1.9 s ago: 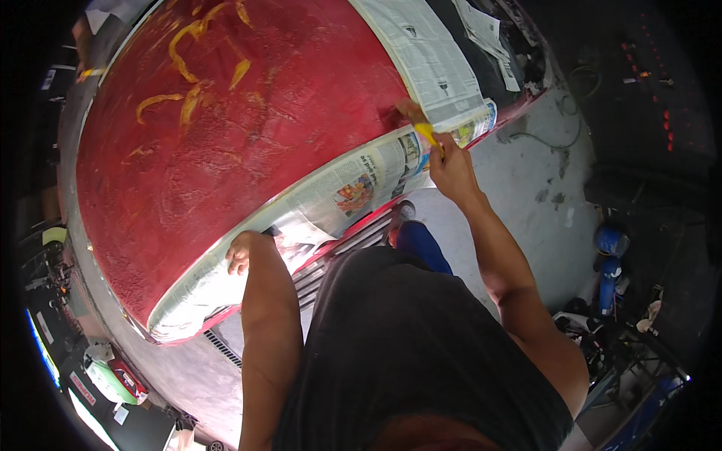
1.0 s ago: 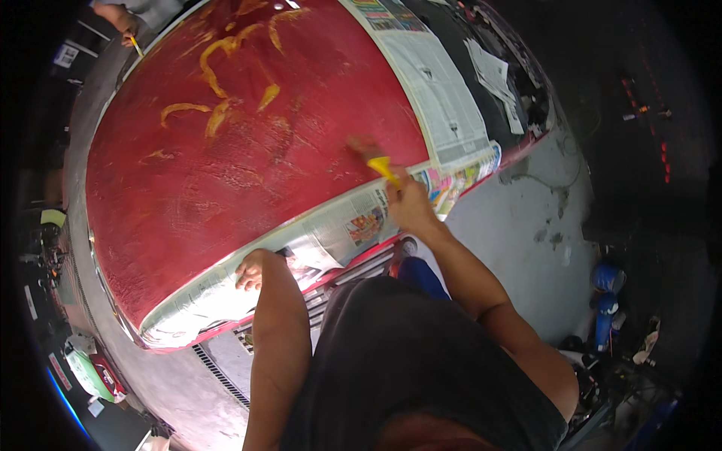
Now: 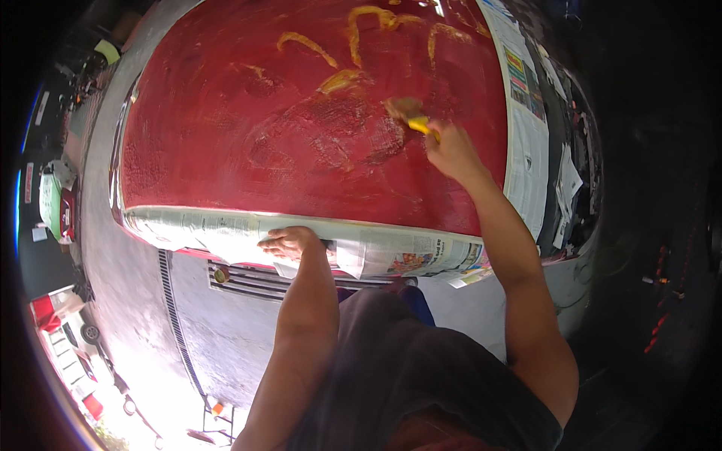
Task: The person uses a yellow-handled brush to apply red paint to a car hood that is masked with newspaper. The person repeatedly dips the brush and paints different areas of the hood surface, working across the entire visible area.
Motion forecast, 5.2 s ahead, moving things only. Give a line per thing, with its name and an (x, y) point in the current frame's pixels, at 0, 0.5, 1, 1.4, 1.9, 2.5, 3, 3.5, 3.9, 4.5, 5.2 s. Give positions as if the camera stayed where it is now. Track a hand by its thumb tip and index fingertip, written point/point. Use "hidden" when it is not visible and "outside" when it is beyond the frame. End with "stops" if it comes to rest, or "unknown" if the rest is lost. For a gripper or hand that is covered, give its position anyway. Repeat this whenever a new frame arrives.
yellow-handled paintbrush: (415, 122) (386, 64) (371, 45) (378, 117) (354, 110) (401, 168) (427, 223) (379, 218) (427, 223) (472, 242) (451, 248)
left hand: (268, 234)/(260, 247) (270, 233)/(261, 247) (270, 232)/(263, 245) (274, 229)/(266, 243) (274, 230)/(266, 244) (271, 228)/(264, 241) (270, 228)/(262, 241) (268, 229)/(260, 241) (267, 230)/(258, 243) (266, 225)/(256, 237) (266, 212)/(254, 221)
right hand: (431, 137)/(428, 128) (394, 76)/(397, 69) (384, 50)/(384, 48) (394, 109)/(392, 106) (373, 108)/(370, 103) (423, 178)/(420, 165) (442, 237)/(442, 224) (392, 243)/(393, 227) (433, 245)/(436, 229) (469, 259)/(474, 246) (452, 266)/(458, 257)

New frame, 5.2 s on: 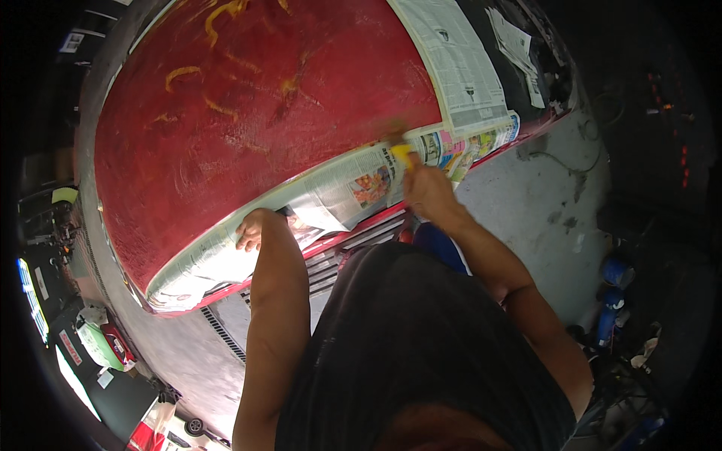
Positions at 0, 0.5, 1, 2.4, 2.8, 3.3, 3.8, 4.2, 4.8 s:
yellow-handled paintbrush: (400, 151) (346, 148) (369, 152) (386, 2) outside outside outside outside outside
left hand: (232, 219)/(231, 232) (233, 225)/(233, 240) (233, 222)/(232, 234) (238, 240)/(242, 253) (240, 237)/(245, 246) (242, 245)/(245, 258) (239, 240)/(243, 254) stops
right hand: (411, 168)/(414, 157) (365, 171)/(367, 153) (390, 164)/(392, 159) (396, 5)/(397, 8) outside outside outside outside outside

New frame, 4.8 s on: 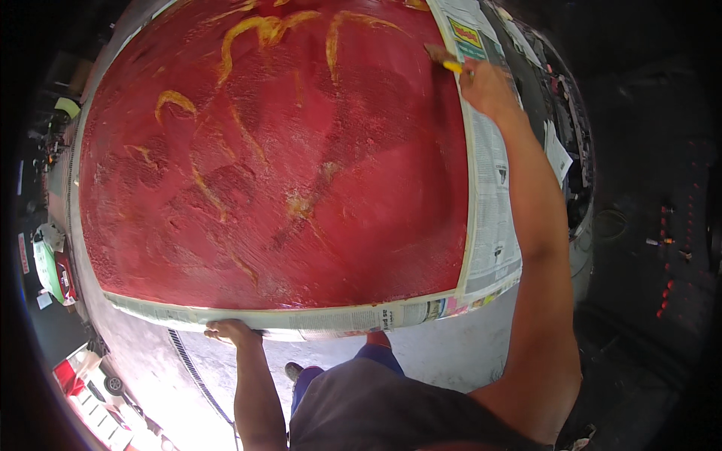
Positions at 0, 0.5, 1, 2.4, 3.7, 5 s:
yellow-handled paintbrush: (450, 64) (470, 58) (490, 162) (402, 7) (443, 70) (434, 85)
right hand: (465, 74)/(466, 73) (491, 66)/(491, 75) (506, 164)/(502, 161) (419, 8)/(418, 8) (461, 81)/(459, 79) (454, 88)/(451, 81)

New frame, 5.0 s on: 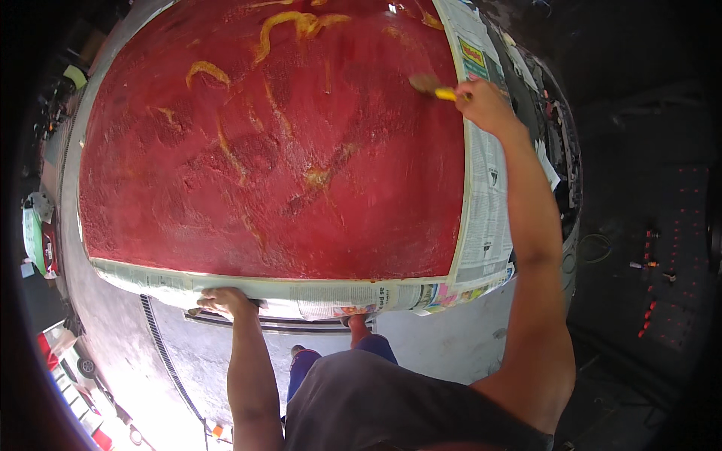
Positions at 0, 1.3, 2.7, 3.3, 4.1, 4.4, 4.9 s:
yellow-handled paintbrush: (442, 92) (466, 143) (475, 242) (487, 221) (409, 271) (369, 260) (339, 203)
right hand: (459, 96)/(457, 90) (474, 158)/(475, 152) (485, 254)/(484, 243) (500, 234)/(497, 232) (427, 287)/(425, 286) (391, 279)/(390, 277) (356, 209)/(359, 197)

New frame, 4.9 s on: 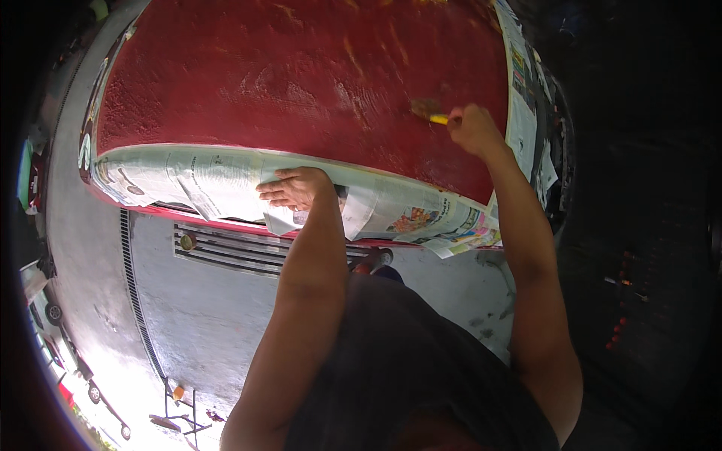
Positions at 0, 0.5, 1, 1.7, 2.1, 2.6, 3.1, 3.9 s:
yellow-handled paintbrush: (437, 117) (379, 120) (356, 149) (314, 149) (163, 120) (319, 118) (439, 102) outside
left hand: (272, 171)/(258, 190) (273, 171)/(259, 190) (281, 168)/(264, 185) (210, 212)/(203, 217) (222, 238)/(216, 240) (209, 190)/(196, 196) (212, 147)/(195, 166) (206, 161)/(190, 181)
right hand: (452, 123)/(451, 118) (398, 129)/(394, 124) (371, 157)/(374, 156) (326, 156)/(330, 150) (173, 118)/(175, 111) (331, 120)/(334, 112) (457, 114)/(455, 109) outside

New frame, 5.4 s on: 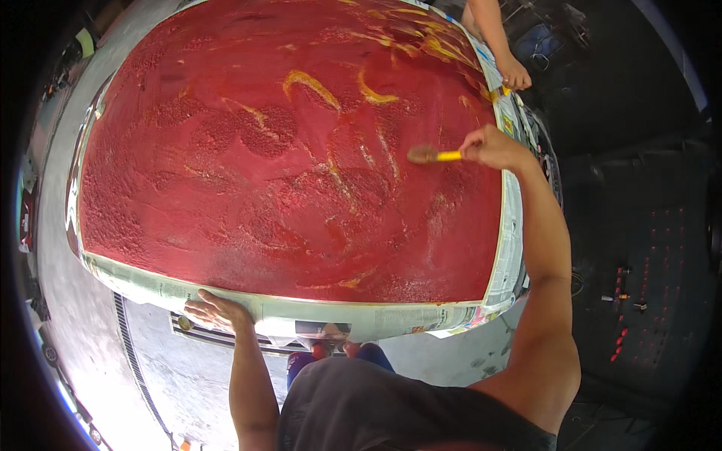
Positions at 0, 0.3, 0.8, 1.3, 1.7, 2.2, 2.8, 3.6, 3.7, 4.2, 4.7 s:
yellow-handled paintbrush: (444, 156) (416, 92) (398, 140) (429, 119) (434, 212) (461, 195) (452, 149) (453, 276) (455, 285) (458, 282) (425, 118)
right hand: (467, 153)/(465, 155) (437, 90)/(432, 94) (417, 140)/(418, 137) (451, 120)/(449, 120) (453, 215)/(451, 209) (477, 207)/(476, 205) (466, 158)/(466, 155) (462, 278)/(464, 271) (467, 286)/(468, 280) (465, 296)/(469, 292) (440, 127)/(439, 121)

